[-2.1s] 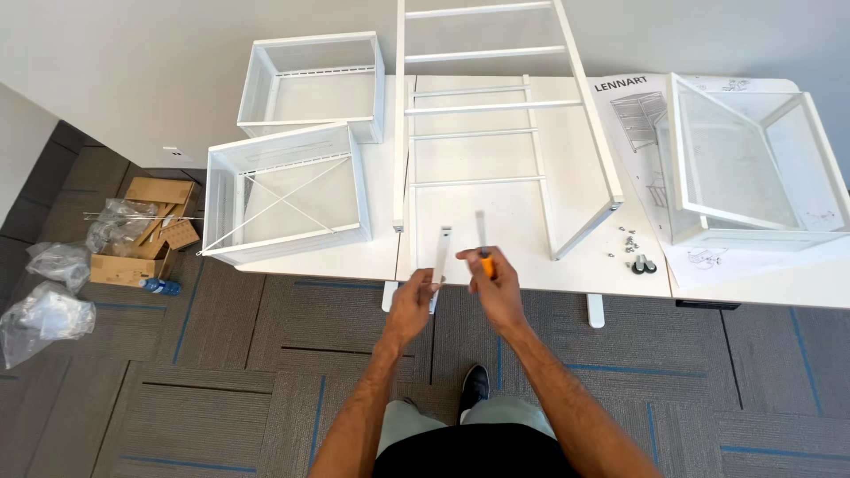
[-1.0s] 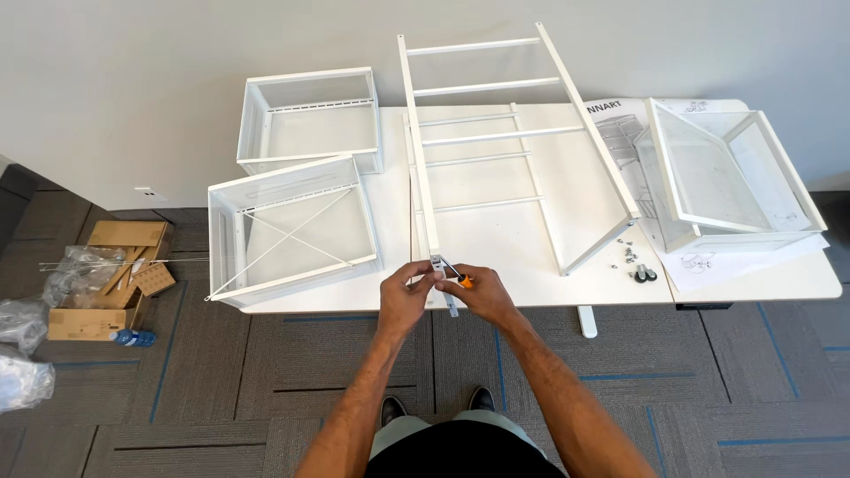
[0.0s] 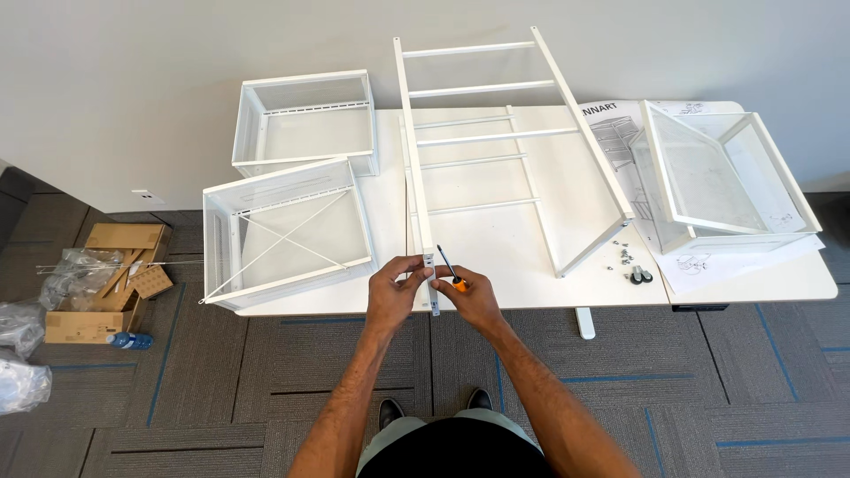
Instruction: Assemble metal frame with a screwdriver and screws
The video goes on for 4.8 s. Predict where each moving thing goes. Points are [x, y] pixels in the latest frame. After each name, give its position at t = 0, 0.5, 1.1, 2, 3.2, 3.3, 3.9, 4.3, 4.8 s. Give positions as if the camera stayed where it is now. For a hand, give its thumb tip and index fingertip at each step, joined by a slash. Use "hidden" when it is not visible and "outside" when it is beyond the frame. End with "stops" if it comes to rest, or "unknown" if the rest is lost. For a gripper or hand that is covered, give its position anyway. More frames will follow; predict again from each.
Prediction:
orange-handled screwdriver: [454, 276] [451, 272] [448, 269] [443, 275] [487, 303] [503, 322] [674, 346] [661, 348] [543, 391]
left hand: [430, 270]/[424, 260] [430, 221]/[426, 218] [429, 277]/[428, 252] [415, 270]/[420, 253] [399, 249]/[413, 243] [384, 263]/[395, 258] [609, 288]/[606, 275] [622, 284]/[623, 283] [509, 334]/[513, 329]
right hand: [432, 283]/[432, 272] [429, 274]/[429, 262] [425, 271]/[426, 259] [420, 273]/[422, 262] [473, 311]/[475, 289] [498, 327]/[497, 300] [676, 348]/[664, 361] [667, 352]/[657, 345] [538, 401]/[537, 381]

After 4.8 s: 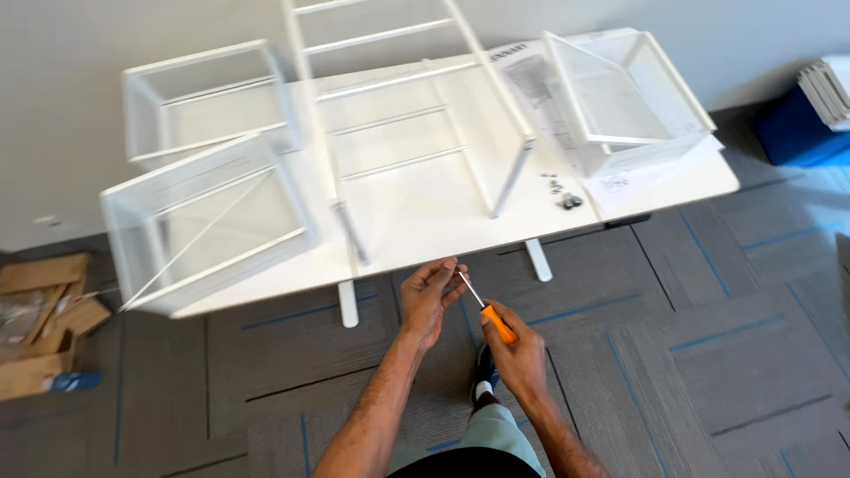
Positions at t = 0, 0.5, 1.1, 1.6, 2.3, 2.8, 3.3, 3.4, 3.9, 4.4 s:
orange-handled screwdriver: [487, 311] [405, 370] [414, 293] [374, 279] [367, 265] stops
small silver screw: [457, 268] [376, 323] [387, 239] [351, 229] [344, 214] stops
left hand: [449, 266]/[453, 262] [372, 324]/[383, 313] [318, 224]/[327, 219] [354, 169]/[360, 178] [356, 172]/[363, 180] [354, 173]/[361, 179] [340, 174]/[356, 177] stops
right hand: [483, 320]/[482, 305] [401, 382]/[405, 352] [413, 308]/[416, 289] [371, 294]/[376, 267] [365, 282]/[370, 258] [358, 282]/[362, 259] [356, 286]/[370, 273] [359, 284]/[373, 276] stops

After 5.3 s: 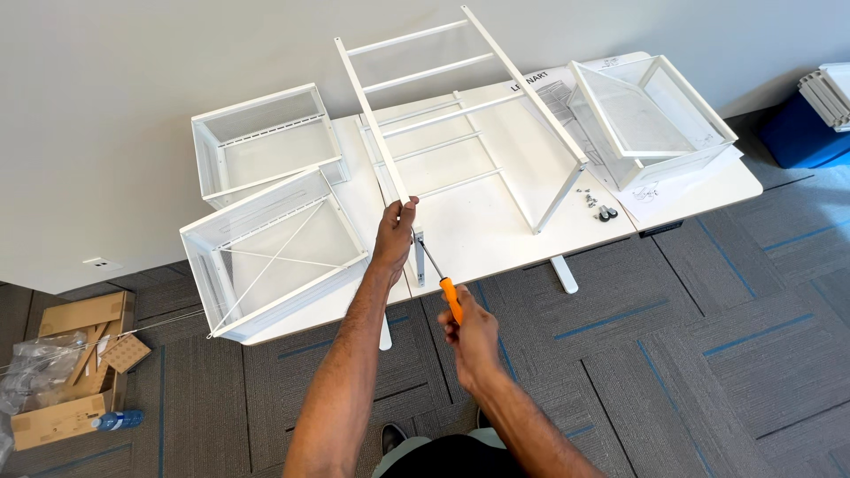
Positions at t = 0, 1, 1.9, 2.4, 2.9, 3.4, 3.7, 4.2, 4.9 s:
right hand: [457, 290]/[444, 298] [436, 297]/[445, 295] [444, 284]/[452, 279] [437, 287]/[446, 282] [439, 272]/[423, 281] [443, 282]/[446, 276] [440, 280]/[420, 284] [436, 282]/[440, 282] [433, 287]/[444, 280]

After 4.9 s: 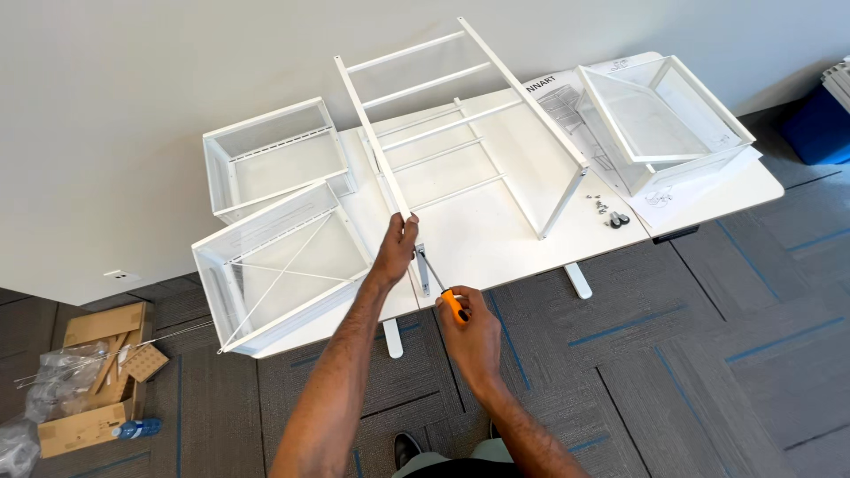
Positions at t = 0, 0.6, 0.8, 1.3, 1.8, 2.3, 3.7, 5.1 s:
orange-handled screwdriver: [448, 296] [441, 292] [435, 295] [437, 292] [436, 299] [440, 287] [429, 300] [435, 293]
left hand: [412, 216]/[418, 224] [412, 200]/[418, 220] [409, 200]/[416, 221] [408, 199]/[417, 222] [407, 200]/[416, 225] [413, 204]/[423, 227] [409, 197]/[417, 227] [406, 196]/[414, 224]
right hand: [439, 302]/[452, 294] [442, 295]/[448, 286] [446, 291]/[427, 299] [433, 295]/[441, 288] [439, 286]/[421, 292] [440, 292]/[445, 280] [433, 290]/[418, 293] [429, 292]/[436, 288]

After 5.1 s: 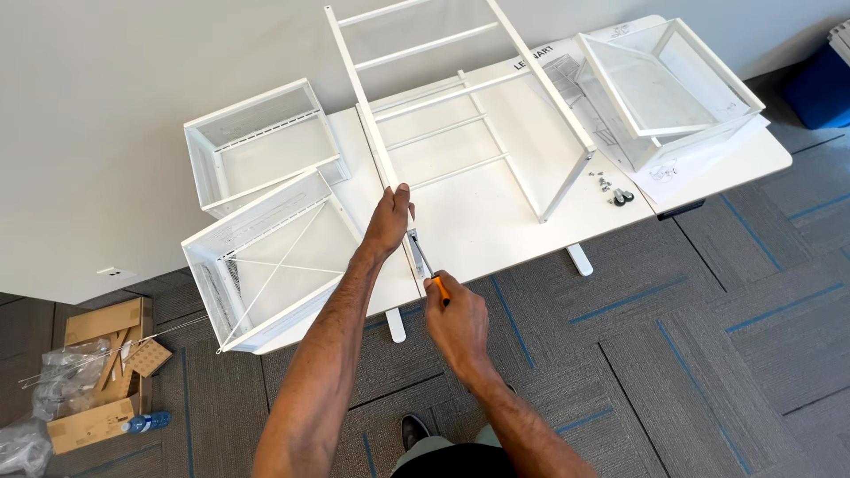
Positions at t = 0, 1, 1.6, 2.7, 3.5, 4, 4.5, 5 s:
orange-handled screwdriver: [437, 280] [434, 277] [435, 279] [612, 302] [686, 250] [692, 233] [641, 272] [560, 364]
small silver screw: hidden hidden hidden hidden hidden hidden [596, 242] [540, 323]
left hand: [402, 180]/[412, 209] [402, 182]/[411, 209] [403, 181]/[398, 191] [494, 295]/[485, 318] [591, 186]/[589, 175] [612, 184]/[602, 177] [593, 238]/[595, 233] [541, 329]/[547, 319]
right hand: [431, 280]/[437, 275] [428, 282]/[431, 274] [440, 271]/[425, 274] [614, 305]/[603, 302] [689, 253]/[678, 254] [701, 229]/[682, 233] [647, 275]/[630, 264] [566, 373]/[546, 364]

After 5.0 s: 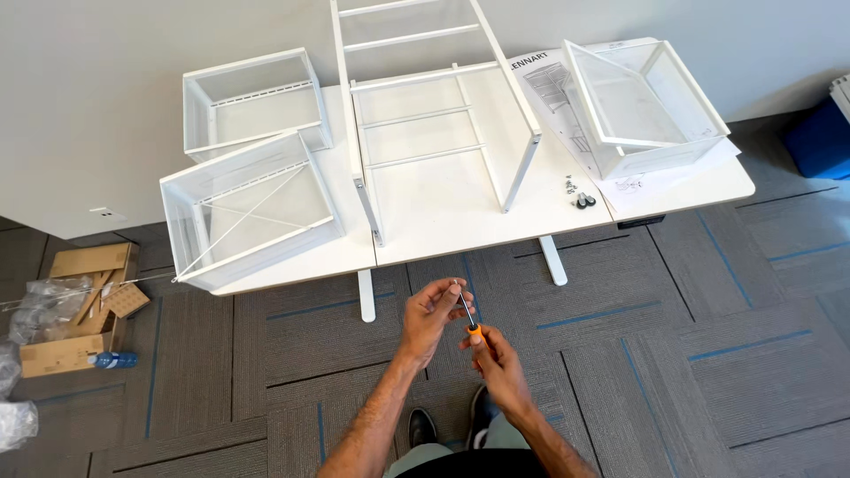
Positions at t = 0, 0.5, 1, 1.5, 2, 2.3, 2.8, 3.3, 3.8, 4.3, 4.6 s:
orange-handled screwdriver: [474, 329] [470, 327] [432, 317] [398, 294] [397, 285] [392, 283] stops
small silver screw: [458, 287] [444, 284] [410, 278] [385, 260] [383, 253] stops
left hand: [458, 291]/[467, 285] [455, 309]/[455, 291] [346, 252]/[345, 230] [383, 231]/[390, 206] [384, 233]/[385, 233] [383, 233]/[383, 232] [378, 234]/[381, 233] stops
right hand: [476, 336]/[464, 329] [471, 334]/[459, 327] [434, 319]/[427, 319] [393, 293]/[398, 295] [394, 285]/[396, 289] [390, 281]/[392, 285] [387, 279]/[388, 283] [388, 280]/[381, 282] [390, 276]/[372, 283] [395, 279]/[377, 288] [378, 289]/[387, 294]

